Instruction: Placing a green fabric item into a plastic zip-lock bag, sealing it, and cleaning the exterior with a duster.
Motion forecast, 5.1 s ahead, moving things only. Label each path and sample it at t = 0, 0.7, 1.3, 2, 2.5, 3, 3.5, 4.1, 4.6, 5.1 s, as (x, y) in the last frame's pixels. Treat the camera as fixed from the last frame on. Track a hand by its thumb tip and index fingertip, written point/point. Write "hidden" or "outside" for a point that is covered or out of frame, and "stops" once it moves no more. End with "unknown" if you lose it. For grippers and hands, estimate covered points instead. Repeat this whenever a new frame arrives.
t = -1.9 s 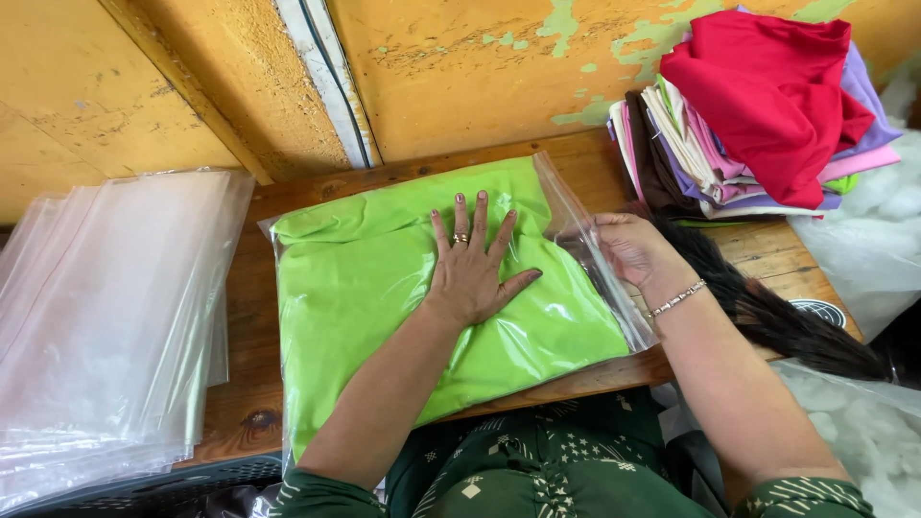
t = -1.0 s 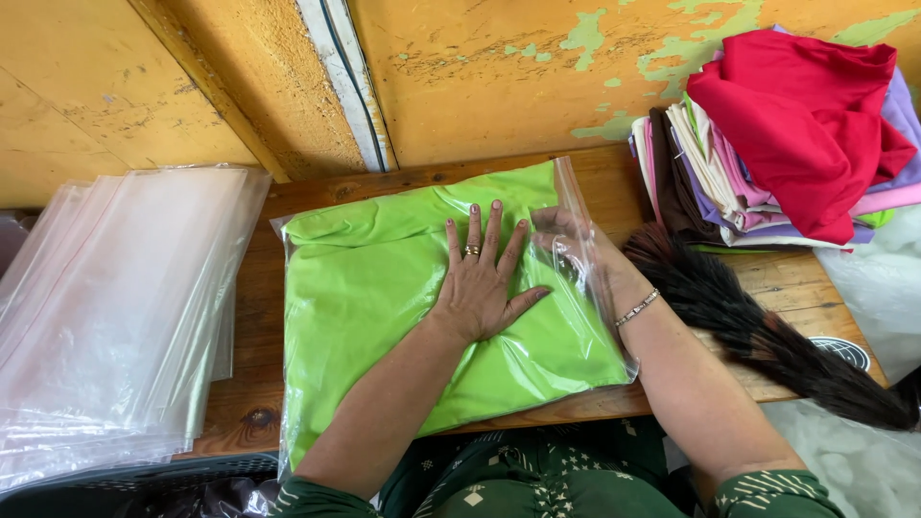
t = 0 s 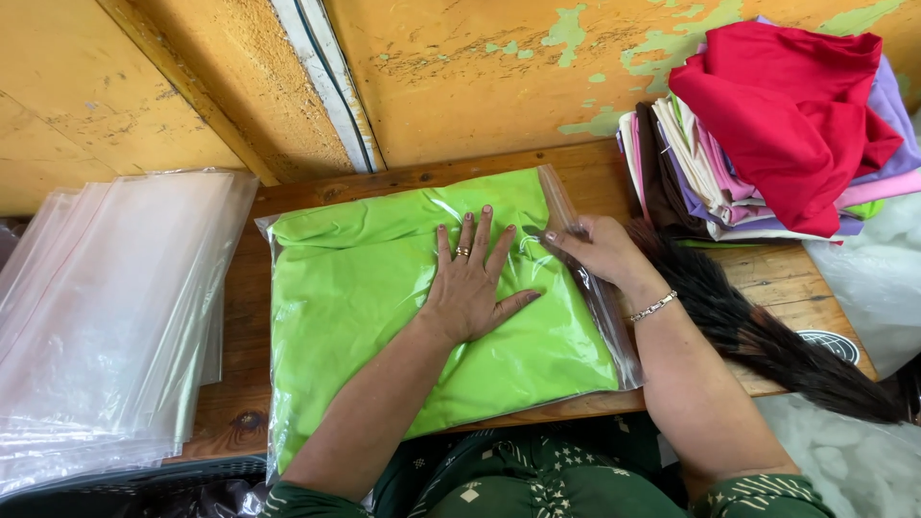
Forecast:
clear zip-lock bag with green fabric: (435, 308) (436, 307) (435, 308) (435, 309) (432, 311) (406, 328) (399, 328) (404, 324) stops
left hand: (540, 295)/(512, 231) (543, 297)/(513, 233) (543, 299)/(517, 231) (542, 300)/(523, 244) (525, 312)/(501, 259) (509, 302)/(476, 248) (527, 290)/(509, 217) (526, 297)/(511, 234) (526, 298)/(508, 224) (528, 300)/(505, 227)
right hand: (547, 240)/(561, 249) (530, 231)/(525, 234) (536, 222)/(533, 214) (554, 245)/(571, 244) (544, 246)/(555, 262) (527, 238)/(523, 243) (520, 239)/(507, 239) (529, 241)/(535, 235) (525, 208)/(520, 195) (507, 231)/(504, 217)

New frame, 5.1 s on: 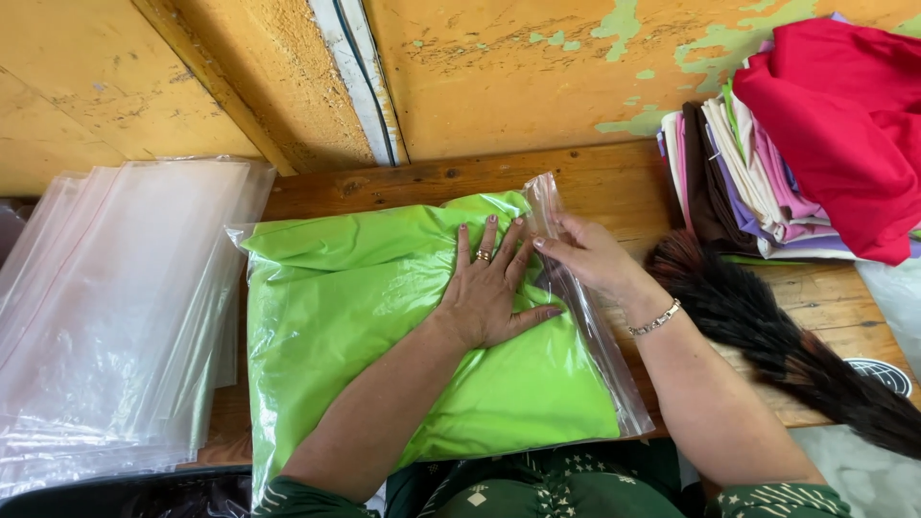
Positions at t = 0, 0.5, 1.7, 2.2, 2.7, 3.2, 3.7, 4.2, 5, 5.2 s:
right hand: (539, 237)/(535, 221) (542, 244)/(539, 240) (552, 197)/(555, 192) (551, 184)/(552, 177) (543, 181)/(550, 173) (543, 180)/(544, 177) (542, 176)/(542, 172) (543, 193)/(544, 188) (547, 203)/(550, 200) (548, 201)/(549, 198)

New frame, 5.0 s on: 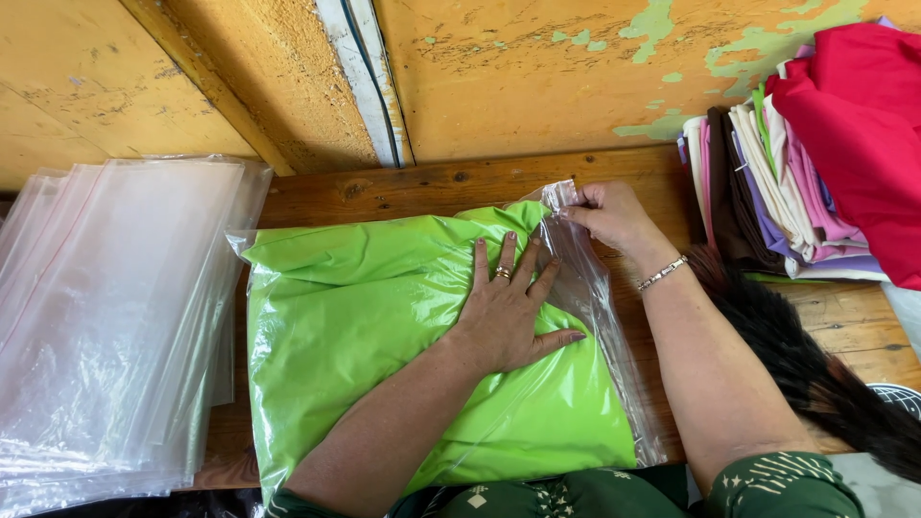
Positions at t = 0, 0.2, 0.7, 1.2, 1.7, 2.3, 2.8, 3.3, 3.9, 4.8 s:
right hand: (561, 212)/(563, 209) (562, 210)/(562, 206) (568, 225)/(570, 220) (566, 222)/(567, 220) (563, 214)/(566, 216) (564, 230)/(566, 228) (570, 236)/(574, 238) (558, 243)/(561, 241) (572, 267)/(583, 277) (581, 252)/(582, 258)

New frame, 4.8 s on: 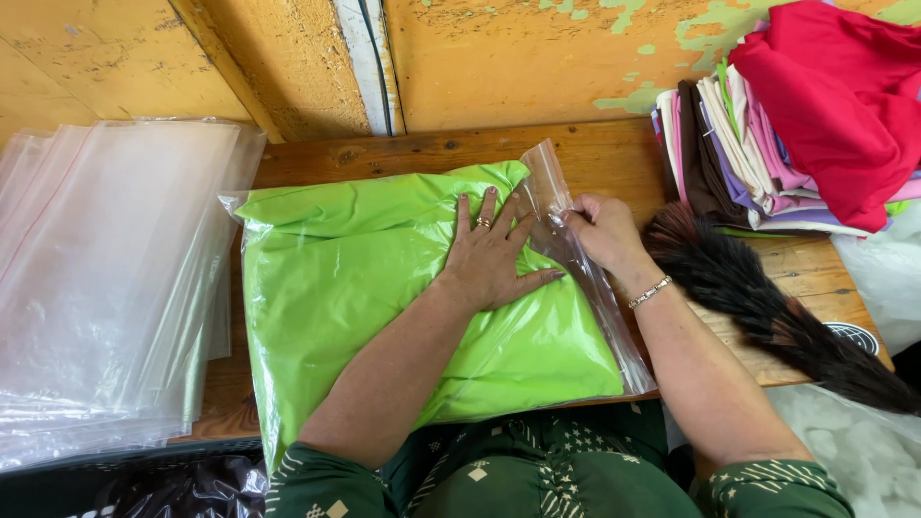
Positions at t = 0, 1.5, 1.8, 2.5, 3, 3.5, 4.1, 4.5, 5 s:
left hand: (564, 275)/(533, 217) (562, 273)/(532, 216) (565, 264)/(532, 215) (565, 268)/(530, 212) (563, 267)/(527, 210) (560, 267)/(526, 210) (558, 265)/(523, 210) (557, 265)/(523, 210) (543, 246)/(512, 206)
right hand: (565, 214)/(565, 221) (574, 225)/(573, 234) (571, 229)/(571, 236) (569, 240)/(575, 246) (571, 251)/(578, 259) (579, 266)/(584, 275) (594, 284)/(595, 290) (617, 332)/(619, 340) (620, 346)/(617, 351)

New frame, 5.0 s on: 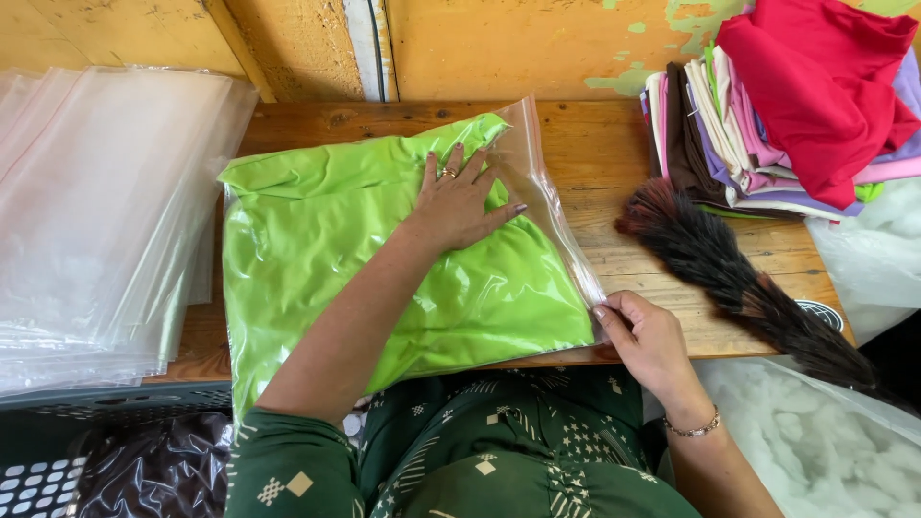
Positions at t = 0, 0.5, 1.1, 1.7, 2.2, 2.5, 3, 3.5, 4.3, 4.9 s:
left hand: (523, 207)/(497, 171) (544, 186)/(527, 186) (559, 190)/(530, 185) (544, 189)/(534, 196) (538, 187)/(534, 182) (542, 188)/(535, 186) (559, 209)/(550, 204) (560, 283)/(555, 274) (592, 305)/(566, 251) (594, 304)/(569, 248)
right hand: (594, 311)/(591, 317) (596, 310)/(597, 307) (594, 313)/(598, 316) (594, 313)/(601, 320) (591, 316)/(606, 328) (590, 329)/(610, 343) (601, 329)/(612, 343) (599, 319)/(613, 334) (599, 322)/(609, 332) (599, 321)/(604, 331)

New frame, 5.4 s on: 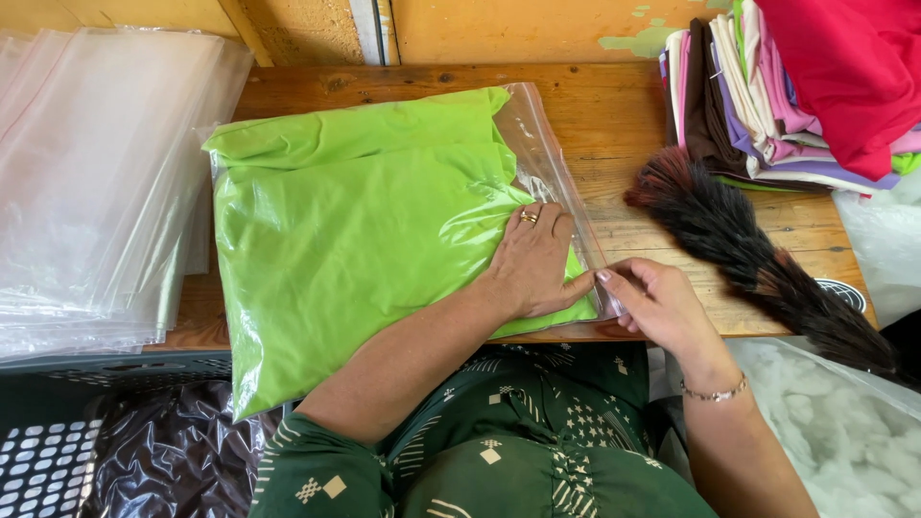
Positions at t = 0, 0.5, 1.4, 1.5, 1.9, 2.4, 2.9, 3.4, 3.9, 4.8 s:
left hand: (599, 277)/(568, 224) (570, 260)/(560, 210) (572, 261)/(564, 209) (572, 261)/(563, 208) (574, 251)/(564, 210) (575, 251)/(563, 210) (576, 250)/(564, 213) (576, 252)/(565, 213) (577, 254)/(566, 212) (578, 260)/(571, 214)
right hand: (604, 275)/(601, 281) (571, 202)/(569, 205) (561, 188)/(559, 193) (564, 191)/(562, 194) (571, 209)/(569, 212) (585, 223)/(579, 229) (582, 230)/(578, 229) (577, 231)/(577, 229) (578, 231)/(580, 231) (607, 293)/(607, 293)

